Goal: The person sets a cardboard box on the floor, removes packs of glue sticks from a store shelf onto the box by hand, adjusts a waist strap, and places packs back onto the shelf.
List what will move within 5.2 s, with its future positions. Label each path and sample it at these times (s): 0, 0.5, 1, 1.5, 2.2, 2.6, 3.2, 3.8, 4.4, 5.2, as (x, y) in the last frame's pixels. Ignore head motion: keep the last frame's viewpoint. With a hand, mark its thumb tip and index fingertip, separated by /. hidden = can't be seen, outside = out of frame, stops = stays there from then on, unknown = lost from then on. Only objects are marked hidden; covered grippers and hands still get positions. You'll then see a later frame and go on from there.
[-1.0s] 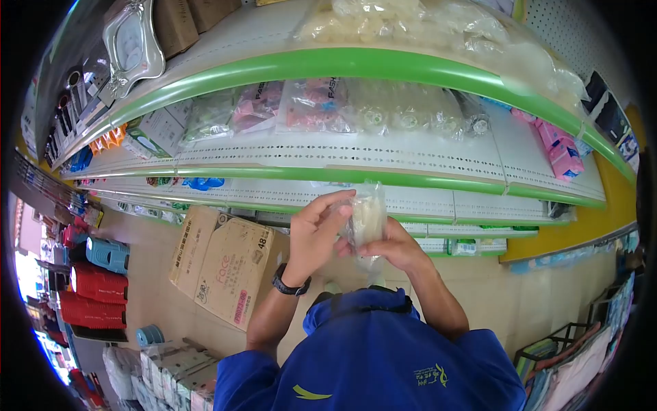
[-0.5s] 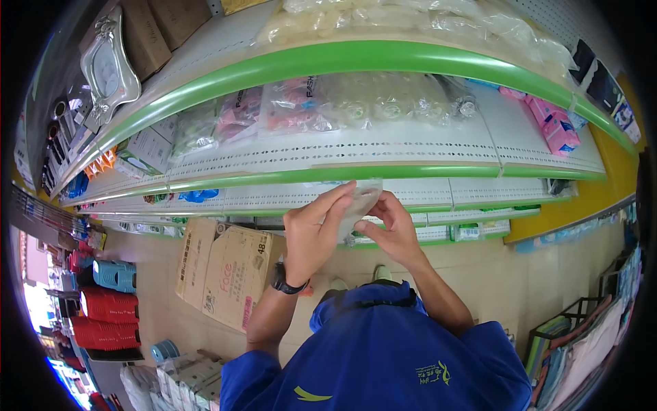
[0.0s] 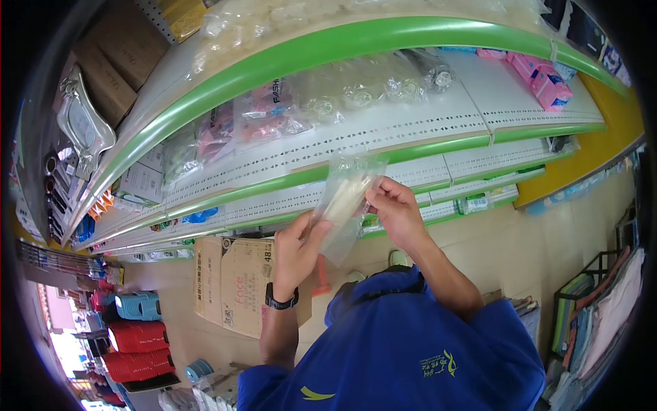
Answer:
clear plastic pack of glue sticks: (346, 203) (354, 200) (365, 199) (370, 191) (366, 200) (366, 212) (366, 211) (369, 201) (386, 205) (349, 226)
left hand: (326, 224)/(321, 209) (321, 229)/(313, 209) (321, 228)/(314, 209) (320, 236)/(316, 225) (322, 230)/(316, 216) (316, 230)/(319, 225) (324, 225)/(321, 211) (320, 242)/(325, 238) (353, 268)/(353, 253) (365, 248)/(330, 203)
right hand: (371, 192)/(359, 183) (375, 192)/(365, 179) (386, 183)/(371, 172) (395, 176)/(374, 161) (402, 170)/(381, 162) (402, 176)/(386, 168) (400, 176)/(384, 171) (384, 183)/(373, 173) (397, 188)/(381, 172) (347, 213)/(343, 204)

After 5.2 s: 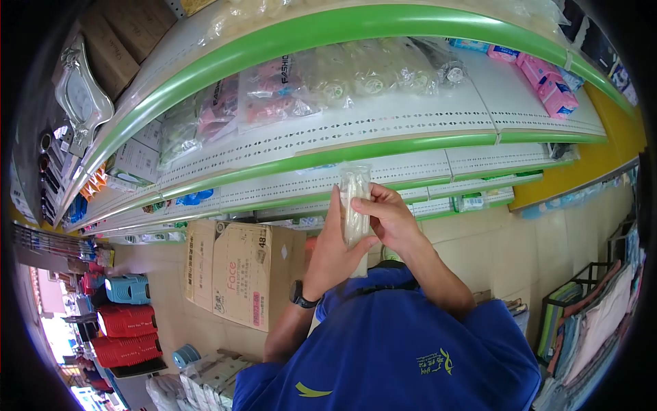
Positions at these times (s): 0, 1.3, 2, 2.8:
clear plastic pack of glue sticks: (355, 214) (409, 189) (489, 164) outside
left hand: (370, 237)/(337, 188) (409, 240)/(407, 211) (474, 250)/(496, 244) outside
right hand: (355, 200)/(350, 191) (428, 175)/(411, 162) (501, 144)/(480, 134) (512, 163)/(495, 162)

